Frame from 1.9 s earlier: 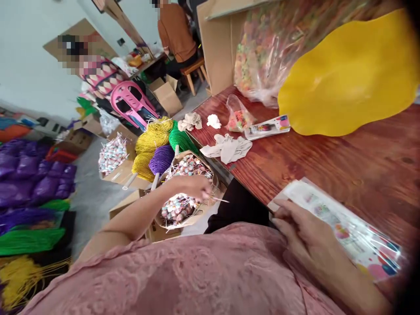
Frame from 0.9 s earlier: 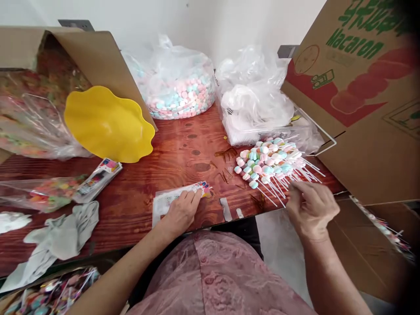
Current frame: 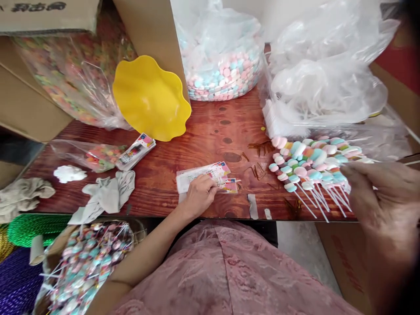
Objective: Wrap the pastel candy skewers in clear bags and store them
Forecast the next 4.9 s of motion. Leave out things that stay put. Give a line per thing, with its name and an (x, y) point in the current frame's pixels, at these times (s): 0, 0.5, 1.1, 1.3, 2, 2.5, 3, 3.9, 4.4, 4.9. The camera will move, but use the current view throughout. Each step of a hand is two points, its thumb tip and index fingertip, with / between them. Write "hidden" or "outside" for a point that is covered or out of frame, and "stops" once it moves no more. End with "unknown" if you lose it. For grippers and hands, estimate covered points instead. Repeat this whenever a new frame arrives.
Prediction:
pastel candy skewer: (318, 157) (255, 185) (246, 195) (236, 195) (227, 201) (227, 201) (224, 200) (220, 197) (228, 208) (226, 202)
clear printed candy bag: (205, 176) (205, 180) (209, 184) (208, 187) (203, 193) (211, 200) (214, 203) (205, 196) (210, 210) (210, 202)
left hand: (217, 186)/(216, 192) (215, 186)/(213, 191) (218, 191)/(218, 194) (219, 192)/(220, 195) (215, 197)/(217, 194) (226, 216)/(222, 202) (225, 217)/(229, 196) (210, 206)/(211, 204) (223, 238)/(212, 220) (219, 214)/(217, 207)
right hand: (341, 170)/(340, 171) (287, 192)/(284, 191) (284, 201)/(274, 200) (276, 204)/(264, 204) (267, 210)/(258, 212) (267, 203)/(265, 209) unknown

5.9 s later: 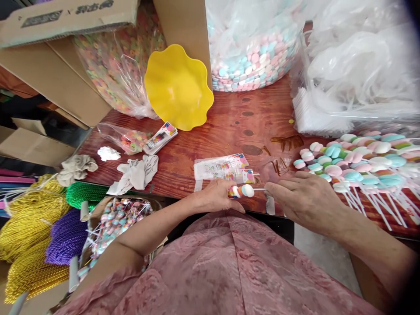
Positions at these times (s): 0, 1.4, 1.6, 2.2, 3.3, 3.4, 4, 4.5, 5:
pastel candy skewer: (236, 191) (232, 185) (230, 188) (241, 175) hidden hidden (239, 184) (220, 183) (224, 186)
clear printed candy bag: (230, 192) (230, 186) (228, 189) (239, 178) hidden hidden (238, 184) (218, 186) (222, 189)
gold twist tie: hidden hidden hidden hidden hidden hidden hidden (273, 154) (264, 164)
left hand: (246, 213)/(237, 201) (244, 198)/(241, 185) (243, 181)/(243, 185) (245, 162)/(247, 164) (235, 198)/(233, 204) (237, 197)/(233, 204) (243, 187)/(238, 197) (232, 171)/(229, 177) (235, 177)/(232, 182)
right hand: (281, 192)/(270, 197) (250, 183)/(249, 186) (246, 174)/(244, 179) (248, 168)/(245, 172) (244, 196)/(246, 205) (247, 195)/(243, 199) (262, 165)/(257, 169) (277, 153)/(273, 157) (277, 163)/(273, 163)

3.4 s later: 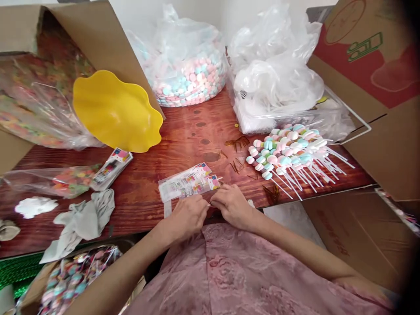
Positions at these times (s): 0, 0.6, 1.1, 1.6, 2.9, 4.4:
pastel candy skewer: hidden (205, 196) (186, 201) (191, 203) (203, 206) (200, 204)
clear printed candy bag: hidden (203, 196) (184, 204) (190, 206) (202, 210) (199, 208)
gold twist tie: hidden hidden (229, 158) (224, 169) (202, 191) (204, 186)
left hand: (206, 208)/(204, 217) (208, 198)/(207, 209) (193, 186)/(194, 192) (198, 191)/(198, 195) (211, 189)/(212, 195) (205, 188)/(207, 194)
right hand: (215, 203)/(213, 207) (221, 172)/(219, 176) (231, 157)/(230, 161) (233, 165)/(231, 166) (209, 193)/(209, 194) (211, 191)/(205, 171)

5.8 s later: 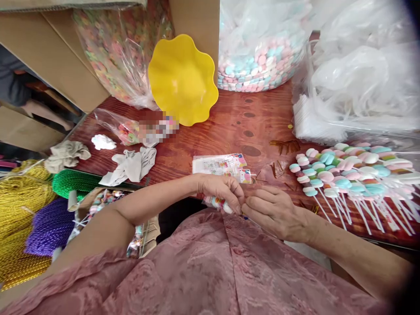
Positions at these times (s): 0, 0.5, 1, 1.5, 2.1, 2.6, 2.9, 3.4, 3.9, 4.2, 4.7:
pastel candy skewer: (222, 205) (251, 168) (210, 187) hidden hidden hidden hidden hidden hidden hidden hidden
clear printed candy bag: (217, 203) (249, 170) (209, 187) hidden hidden hidden hidden hidden hidden hidden hidden
pastel candy skewer: hidden hidden hidden hidden hidden hidden hidden (280, 175) (261, 178) (256, 180) (259, 179)
left hand: (241, 215)/(240, 213) (251, 201)/(244, 199) (215, 192)/(223, 187) (132, 239)/(132, 235) (231, 179)/(231, 181) (237, 175)/(237, 176) (228, 174)/(229, 176) (226, 172)/(222, 177) (228, 173)/(225, 177) (228, 175)/(225, 179) (222, 176)/(226, 182)
right hand: (250, 213)/(243, 215) (259, 165)/(256, 173) (213, 186)/(211, 196) (233, 192)/(230, 194) (348, 205)/(342, 201) (379, 173)/(379, 183) unknown

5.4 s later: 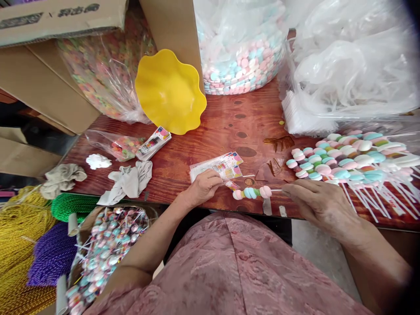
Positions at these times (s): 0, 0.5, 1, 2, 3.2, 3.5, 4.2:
pastel candy skewer: (254, 192) (269, 194) (259, 197) (253, 195) (234, 181) (228, 185) (234, 189)
clear printed candy bag: (218, 178) (219, 178) (218, 179) (219, 183) (216, 178) (218, 185) (231, 190)
left hand: (222, 183)/(225, 186) (222, 182)/(223, 187) (222, 183)/(222, 189) (224, 185)/(226, 190) (229, 188)/(231, 167) (222, 187)/(218, 186) (238, 195)/(242, 183)
right hand: (294, 193)/(280, 191) (306, 206)/(300, 203) (294, 207)/(288, 206) (288, 211)/(282, 208) (267, 185)/(260, 188) (258, 188)/(254, 191) (261, 185)/(251, 183)

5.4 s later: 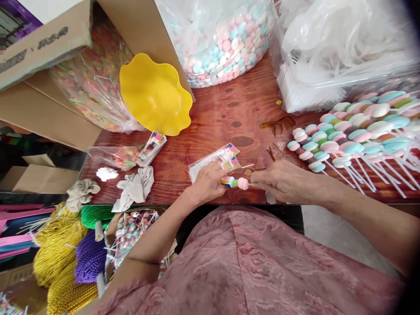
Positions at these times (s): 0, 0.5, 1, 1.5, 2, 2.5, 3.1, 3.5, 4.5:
pastel candy skewer: (233, 183) (232, 179) (230, 175) (220, 173) (222, 172) (226, 171) (218, 206) (218, 197) (224, 185)
clear printed candy bag: (225, 182) (227, 180) (228, 177) (217, 179) (220, 179) (225, 175) (214, 209) (214, 200) (221, 190)
left hand: (225, 181)/(230, 176) (231, 182)/(228, 183) (240, 183)/(242, 180) (229, 158)/(231, 164) (221, 159)/(230, 164) (229, 165)/(228, 179) (241, 195)/(228, 204) (237, 188)/(230, 197) (236, 173)/(236, 179)
right hand: (255, 183)/(258, 188) (241, 177)/(235, 179) unknown

